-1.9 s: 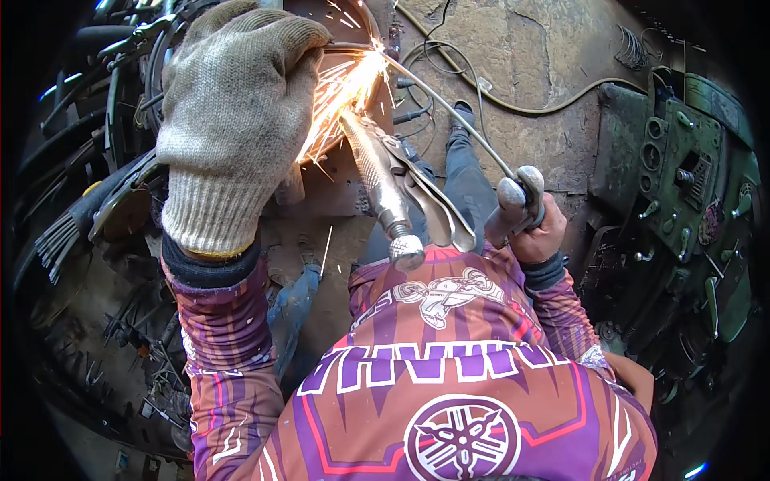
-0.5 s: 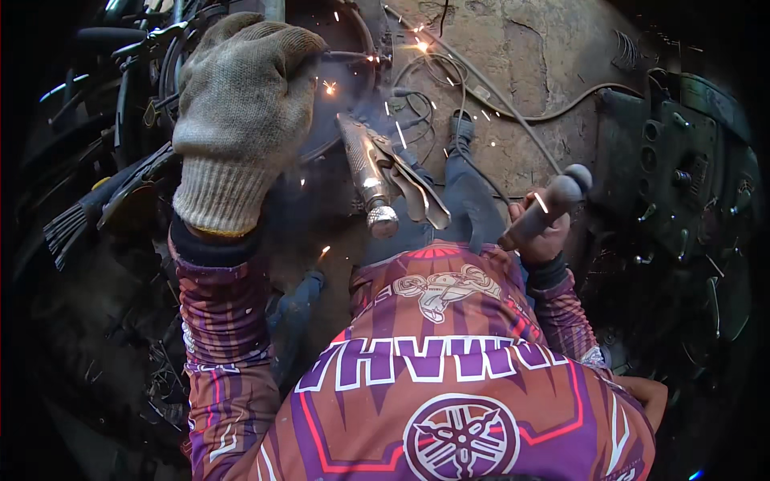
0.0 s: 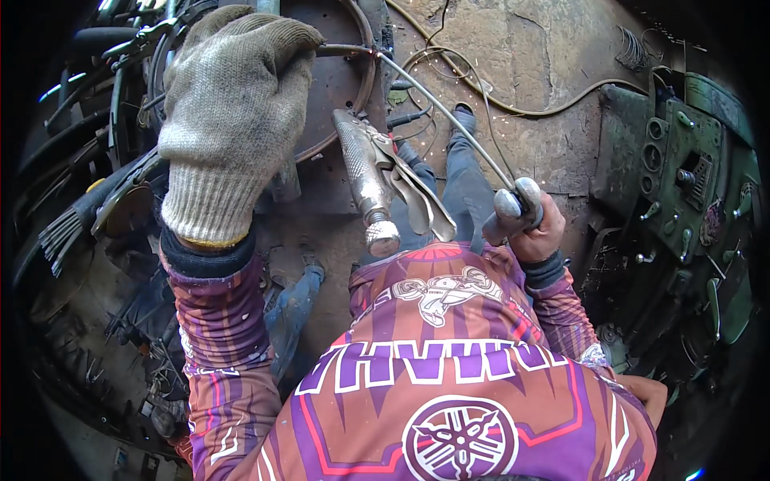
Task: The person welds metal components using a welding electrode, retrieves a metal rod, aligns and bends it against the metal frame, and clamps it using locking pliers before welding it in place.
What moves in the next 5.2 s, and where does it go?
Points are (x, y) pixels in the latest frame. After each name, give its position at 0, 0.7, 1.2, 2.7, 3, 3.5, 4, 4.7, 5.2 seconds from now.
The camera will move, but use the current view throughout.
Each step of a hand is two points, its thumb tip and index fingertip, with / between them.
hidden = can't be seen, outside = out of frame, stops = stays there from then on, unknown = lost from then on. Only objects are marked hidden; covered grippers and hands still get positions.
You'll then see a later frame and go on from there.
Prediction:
welding electrode holder with electrode: (513, 210) (507, 206) hidden (517, 216) (510, 212) (506, 207) (507, 205) (548, 165) (561, 48)
left hand: (303, 52)/(310, 31) (305, 48)/(313, 28) (306, 49)/(313, 27) (307, 44)/(321, 24) (311, 39)/(320, 20) (312, 39)/(318, 21) (312, 36)/(320, 15) (288, 76)/(292, 61) (270, 103)/(279, 77)

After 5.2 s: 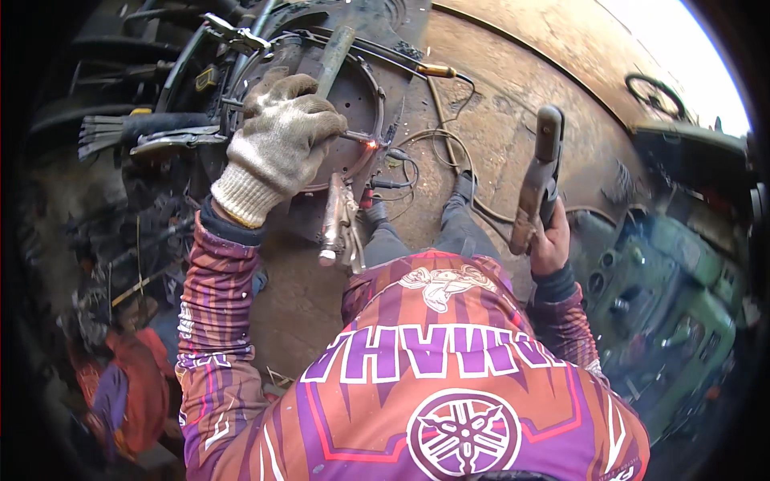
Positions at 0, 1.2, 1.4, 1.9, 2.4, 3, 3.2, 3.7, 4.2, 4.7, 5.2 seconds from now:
welding electrode holder with electrode: (539, 178) (545, 147) (540, 141) (540, 125) (536, 123) (537, 125) (539, 127) (538, 126) (538, 125) (558, 109) (554, 119)
left hand: (322, 136)/(338, 122) (319, 143)/(337, 125) (318, 146)/(337, 124) (315, 159)/(337, 127) (321, 145)/(336, 126) (322, 159)/(340, 128) (322, 156)/(341, 127) (322, 139)/(338, 124) (323, 155)/(340, 128) (338, 145)/(342, 130) (323, 143)/(340, 119)
right hand: (530, 216)/(537, 193) (550, 173)/(542, 156) (552, 160)/(541, 145) (555, 144)/(538, 134) (550, 140)/(534, 130) (552, 142)/(538, 134) (553, 145)/(539, 135) (555, 143)/(541, 134) (559, 142)/(544, 129) (564, 134)/(552, 126) (565, 139)/(550, 128)

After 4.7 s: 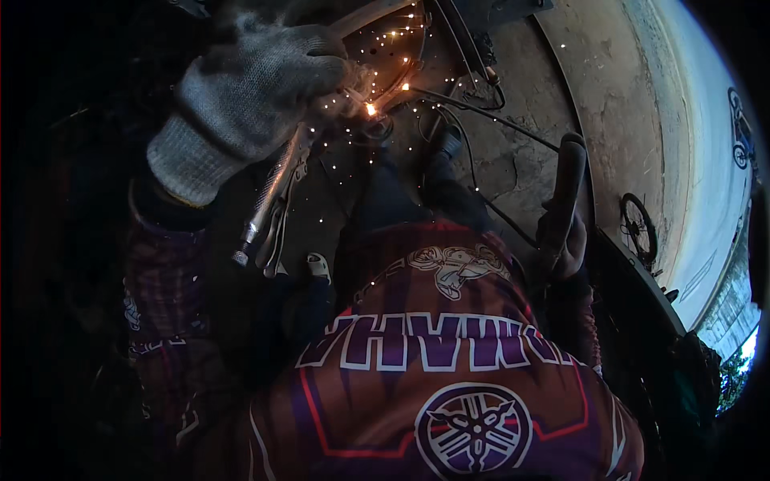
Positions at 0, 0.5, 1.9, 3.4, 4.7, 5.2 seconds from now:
silver locking pliers: (273, 198) (273, 198) (273, 198) (273, 198) (273, 202) (290, 210)
left hand: (322, 86)/(338, 72) (305, 76)/(344, 61) (330, 79)/(345, 82) outside/(268, 35) (246, 237)/(244, 168) (276, 263)/(302, 176)

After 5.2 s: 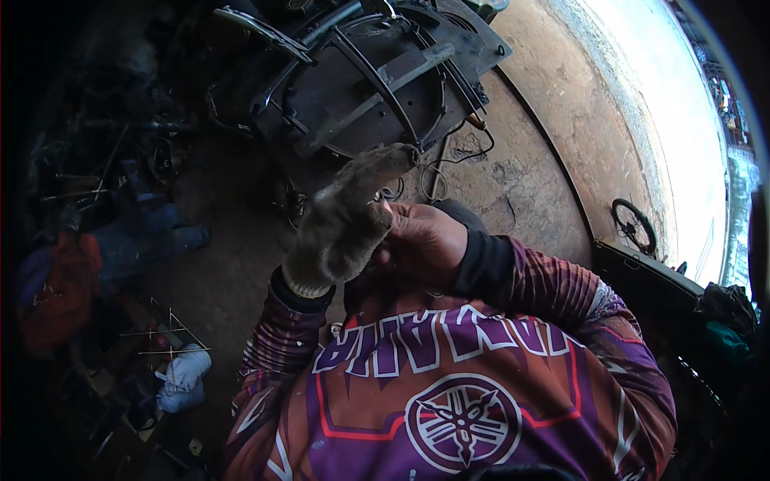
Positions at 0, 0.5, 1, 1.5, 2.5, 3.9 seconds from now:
silver locking pliers: (379, 204) (373, 193) (362, 217) (370, 184) (375, 143) (352, 156)
left hand: (395, 215)/(403, 164) (396, 205)/(387, 159) (346, 262)/(339, 187) (369, 208)/(360, 170) (356, 177)/(376, 153) (360, 136)/(377, 145)
right hand: (386, 198)/(363, 220) (347, 229)/(340, 234) (371, 270)/(352, 257) (353, 234)/(354, 215) (354, 172)/(342, 180) (315, 198)/(298, 199)

